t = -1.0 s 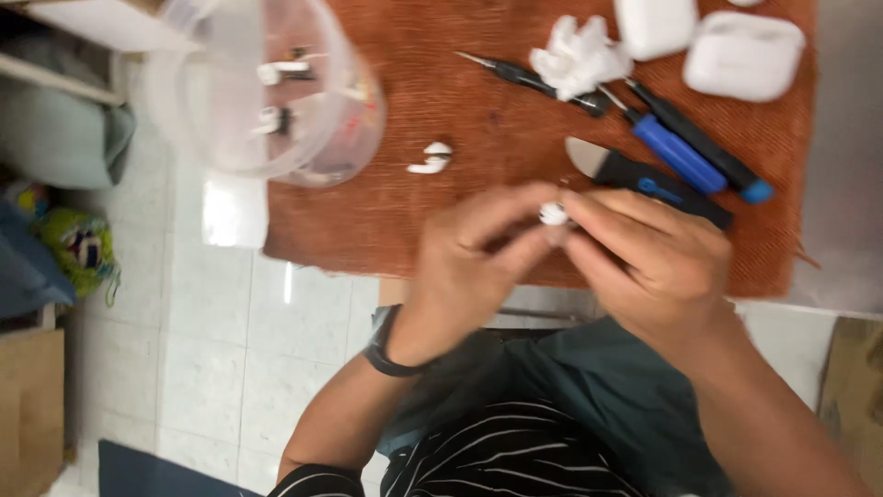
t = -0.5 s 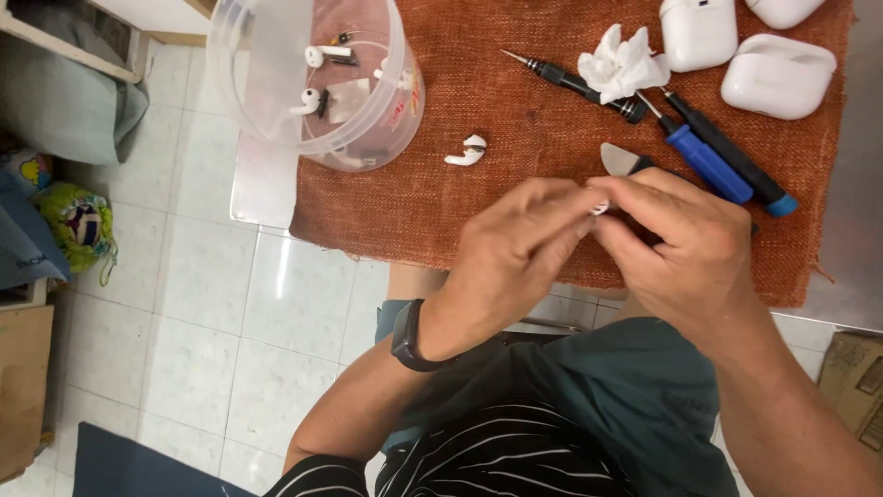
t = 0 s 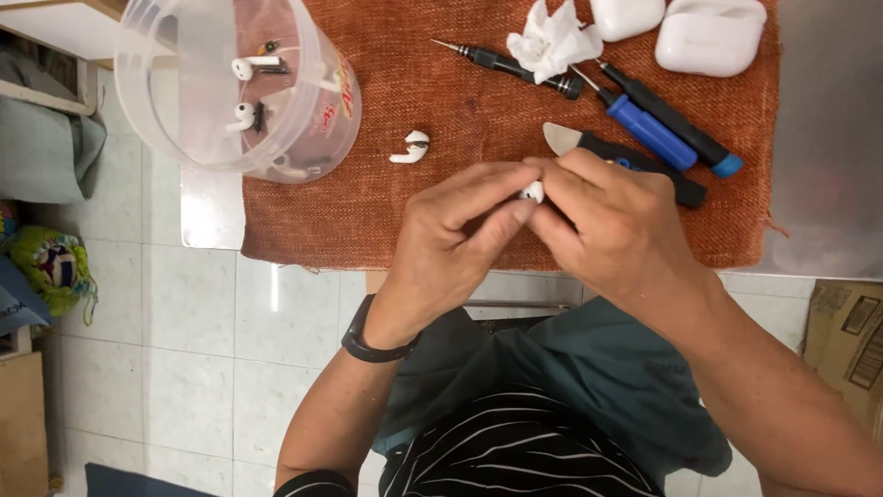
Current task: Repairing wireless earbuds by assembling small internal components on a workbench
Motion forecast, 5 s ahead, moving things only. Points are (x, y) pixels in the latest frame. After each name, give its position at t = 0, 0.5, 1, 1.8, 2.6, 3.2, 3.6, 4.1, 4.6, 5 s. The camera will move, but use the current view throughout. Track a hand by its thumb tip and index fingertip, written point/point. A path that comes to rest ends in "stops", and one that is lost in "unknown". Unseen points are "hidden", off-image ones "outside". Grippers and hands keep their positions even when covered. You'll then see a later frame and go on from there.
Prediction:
white wireless earbud: (533, 192) (529, 187) (527, 182) (549, 193) (542, 182) (537, 173) (532, 171) (537, 162) stops
left hand: (531, 207)/(543, 174) (521, 205)/(533, 168) (528, 199)/(531, 158) (537, 207)/(556, 170) (525, 191)/(533, 165) (523, 182)/(529, 156) (518, 179)/(530, 147) (516, 182)/(532, 149) (517, 182)/(526, 144) (513, 171)/(530, 150)
right hand: (534, 177)/(530, 166) (520, 190)/(522, 147) (527, 182)/(525, 133) (552, 207)/(551, 162) (543, 186)/(549, 166) (544, 179)/(547, 163) (543, 177)/(543, 164) (552, 170)/(550, 183) (546, 168)/(548, 188) (541, 170)/(543, 212)

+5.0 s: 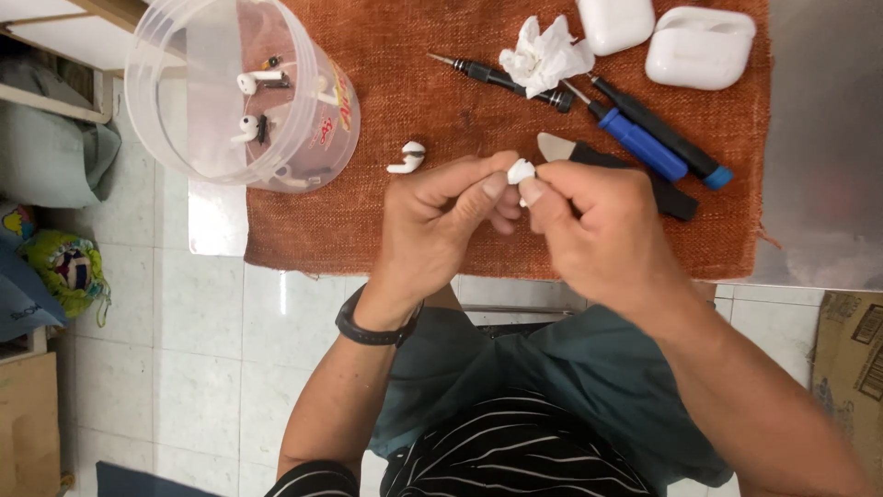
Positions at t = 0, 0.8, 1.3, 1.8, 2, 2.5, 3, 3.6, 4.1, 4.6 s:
white wireless earbud: (520, 173) (520, 188) (507, 189) (503, 202) (504, 201) (518, 181) (520, 177) (520, 178) (509, 178) (508, 170)
left hand: (500, 181)/(516, 161) (502, 199)/(513, 170) (509, 207)/(504, 165) (497, 218)/(516, 176) (499, 217)/(515, 172) (511, 196)/(513, 165) (508, 191)/(508, 162) stops
right hand: (527, 180)/(530, 221) (532, 195)/(524, 220) (536, 200)/(522, 186) (502, 205)/(523, 179) (505, 204)/(517, 175) (516, 183)/(533, 174) (511, 192)/(528, 163) (513, 182)/(523, 182) (515, 180)/(522, 175) (513, 168)/(519, 157)

